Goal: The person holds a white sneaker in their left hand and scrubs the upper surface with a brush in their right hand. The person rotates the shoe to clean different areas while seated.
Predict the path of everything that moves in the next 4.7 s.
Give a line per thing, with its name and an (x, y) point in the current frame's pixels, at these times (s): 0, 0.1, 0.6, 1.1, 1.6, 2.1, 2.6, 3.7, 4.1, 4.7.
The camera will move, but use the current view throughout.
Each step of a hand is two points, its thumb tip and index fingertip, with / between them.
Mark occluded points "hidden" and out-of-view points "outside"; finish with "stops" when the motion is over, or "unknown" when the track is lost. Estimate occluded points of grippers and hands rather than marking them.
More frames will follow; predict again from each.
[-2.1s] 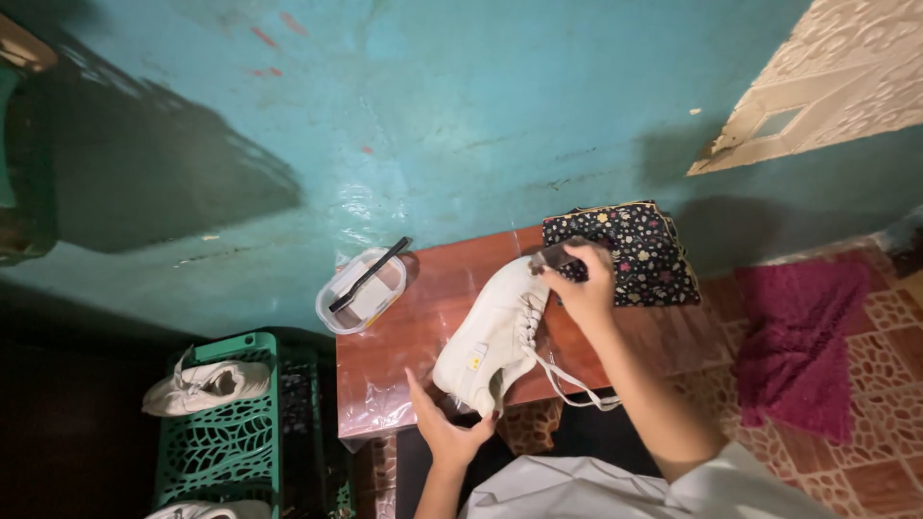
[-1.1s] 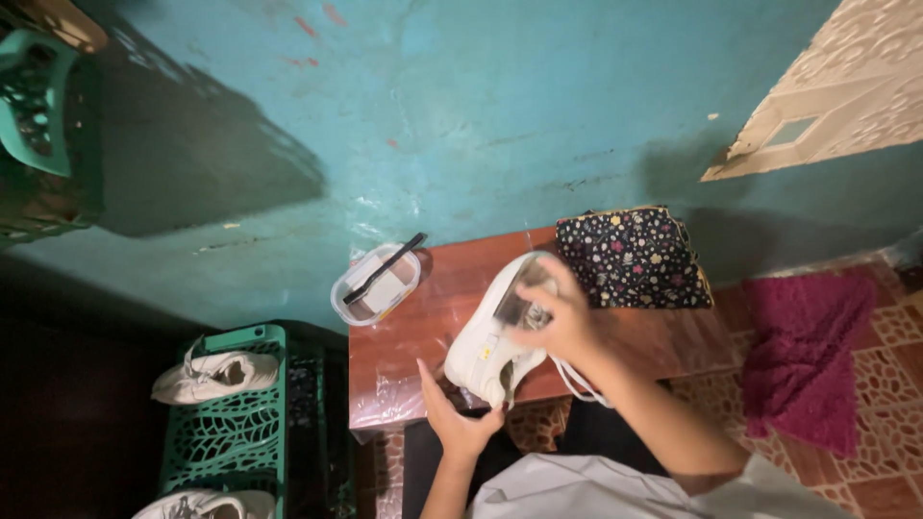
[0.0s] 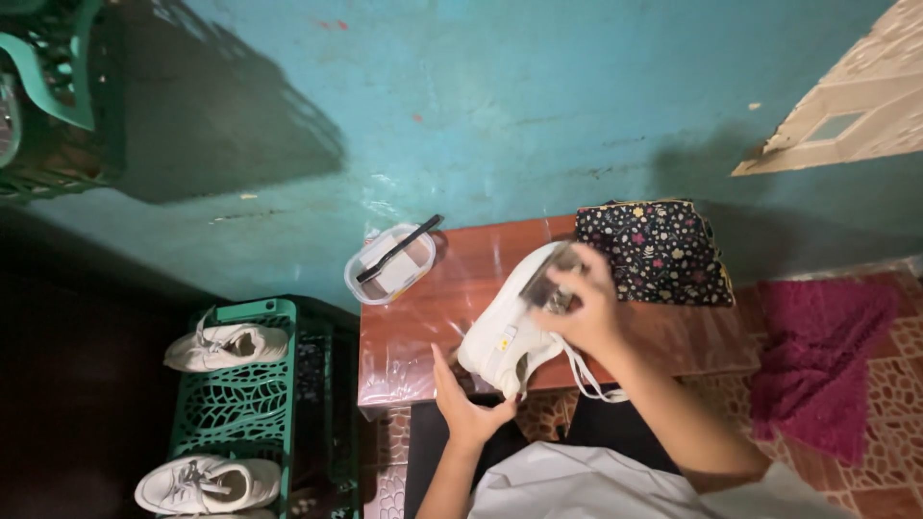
small dark scrub brush: (548, 277) (567, 265) (547, 275) (561, 269) (580, 253) (574, 268) (551, 287) (588, 247) (566, 265) (567, 265)
left hand: (517, 393)/(435, 345) (518, 396)/(434, 349) (517, 392)/(435, 346) (518, 397)/(440, 351) (518, 398)/(444, 353) (524, 398)/(453, 353) stops
right hand: (534, 307)/(547, 273) (547, 285)/(569, 267) (531, 308)/(544, 273) (548, 294)/(566, 266) (564, 270)/(584, 253) (554, 284)/(574, 265) (533, 315)/(553, 280) (578, 262)/(593, 239) (555, 291)/(568, 255) (558, 294)/(574, 256)

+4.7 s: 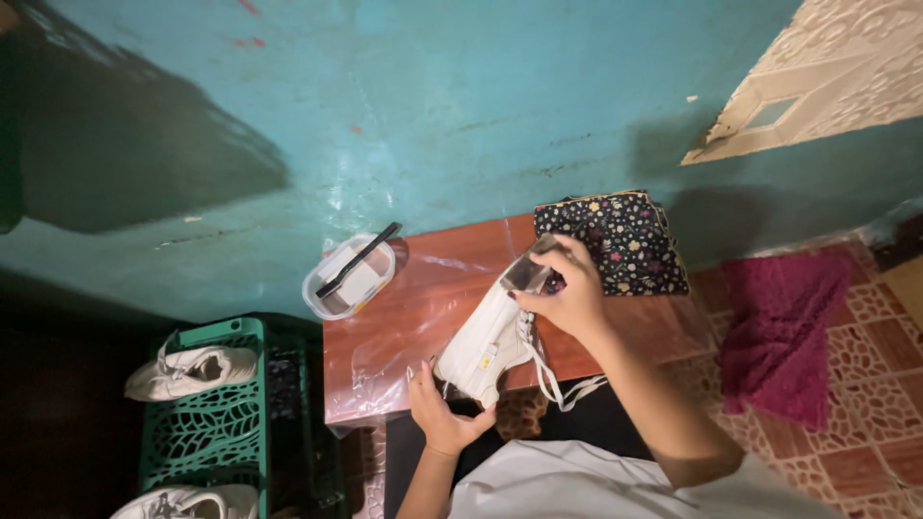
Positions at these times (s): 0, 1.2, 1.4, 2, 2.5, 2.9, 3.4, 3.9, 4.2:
small dark scrub brush: (528, 268) (521, 277) (545, 249) (554, 239) (496, 292) (520, 259) (478, 306) (456, 349) (506, 292)
right hand: (521, 298)/(534, 259) (508, 306)/(523, 270) (521, 266)/(544, 251) (538, 254)/(555, 228) (472, 319)/(486, 286) (504, 279)/(525, 255) (462, 330)/(477, 299) (436, 383)/(444, 341) (480, 323)/(496, 290)

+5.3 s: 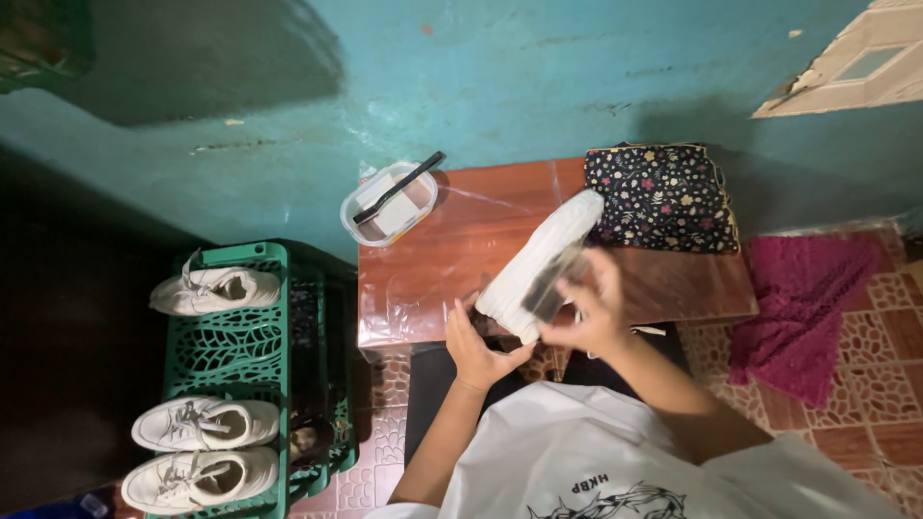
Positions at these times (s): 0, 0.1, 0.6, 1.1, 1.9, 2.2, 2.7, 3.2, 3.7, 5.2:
small dark scrub brush: (555, 284) (556, 281) (558, 282) (569, 284) (514, 330) (545, 303) (550, 296) (556, 294) (602, 229) (609, 184)
right hand: (534, 313)/(553, 281) (530, 311)/(556, 279) (532, 309)/(556, 278) (538, 316)/(569, 286) (500, 361)/(508, 329) (521, 336)/(540, 305) (521, 330)/(545, 291) (531, 329)/(559, 293) (575, 253)/(608, 226) (592, 197)/(613, 181)

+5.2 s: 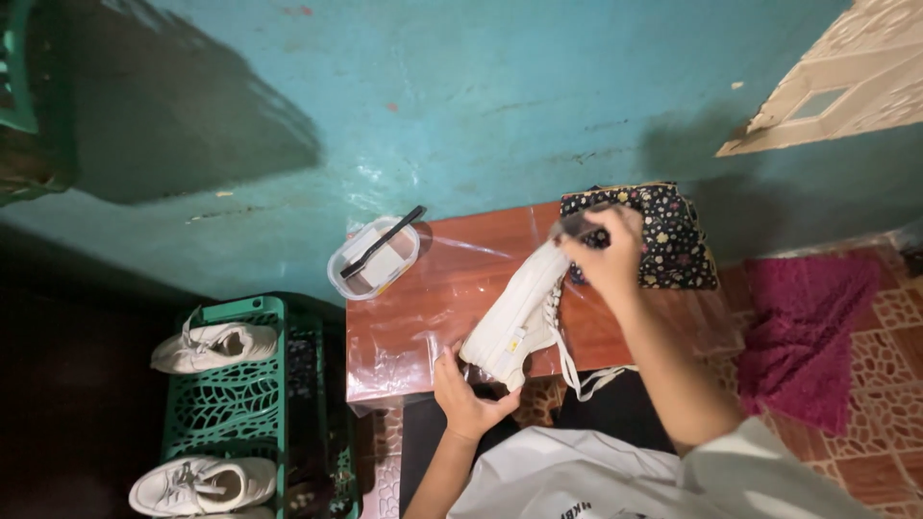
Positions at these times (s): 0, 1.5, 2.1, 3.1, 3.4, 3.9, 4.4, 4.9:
small dark scrub brush: (580, 225) (583, 243) (566, 258) (536, 272) (535, 263) (578, 231) (556, 254) (599, 217)
right hand: (565, 237)/(584, 222) (562, 258)/(589, 241) (554, 283)/(576, 253) (529, 287)/(544, 263) (524, 293)/(536, 256) (563, 253)/(582, 225) (545, 281)/(559, 247) (584, 237)/(603, 210)

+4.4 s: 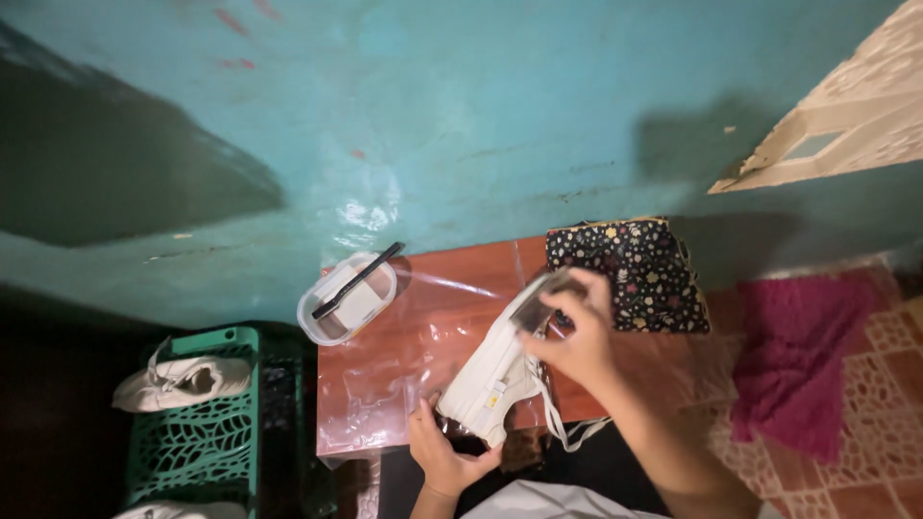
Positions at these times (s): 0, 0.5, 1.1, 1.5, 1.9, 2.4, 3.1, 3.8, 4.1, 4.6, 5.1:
small dark scrub brush: (538, 304) (583, 264) (537, 317) (531, 322) (552, 296) (555, 280) (560, 278) (570, 295) (553, 308) (526, 329) (571, 271)
right hand: (527, 332)/(541, 297) (568, 284)/(587, 258) (517, 344)/(539, 322) (515, 340)/(536, 319) (533, 313)/(557, 296) (534, 297)/(558, 280) (545, 293)/(565, 275) (554, 310)/(579, 289) (539, 326)/(562, 314) (507, 362)/(525, 333) (556, 285)/(575, 266)

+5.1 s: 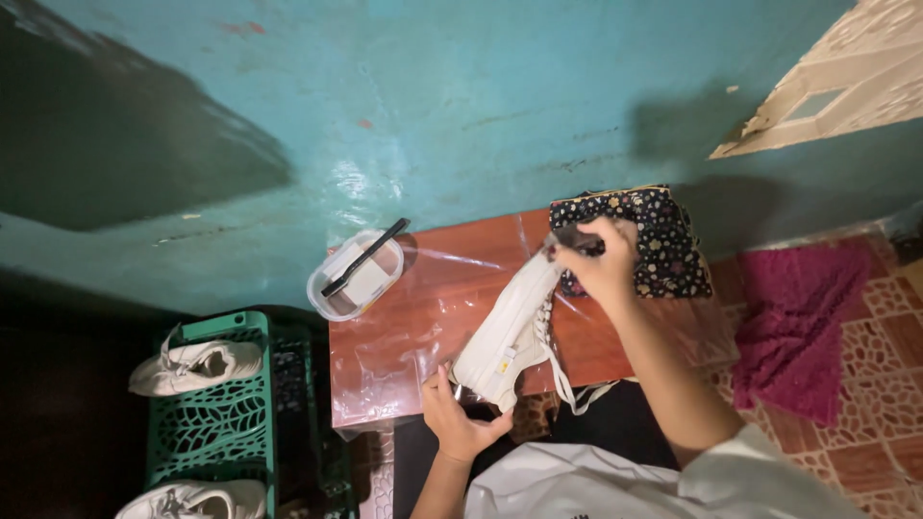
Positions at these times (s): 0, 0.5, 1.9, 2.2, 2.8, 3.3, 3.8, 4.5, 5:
small dark scrub brush: (575, 238) (563, 243) (566, 247) (556, 255) (547, 263) (553, 249) (536, 271) (526, 283) (522, 290)
right hand: (561, 252)/(580, 232) (566, 254)/(571, 232) (553, 265)/(570, 245) (544, 281)/(562, 254) (530, 286)/(547, 261) (537, 261)/(557, 245) (519, 290)/(539, 270) (510, 307)/(526, 281) (502, 311)/(517, 290)

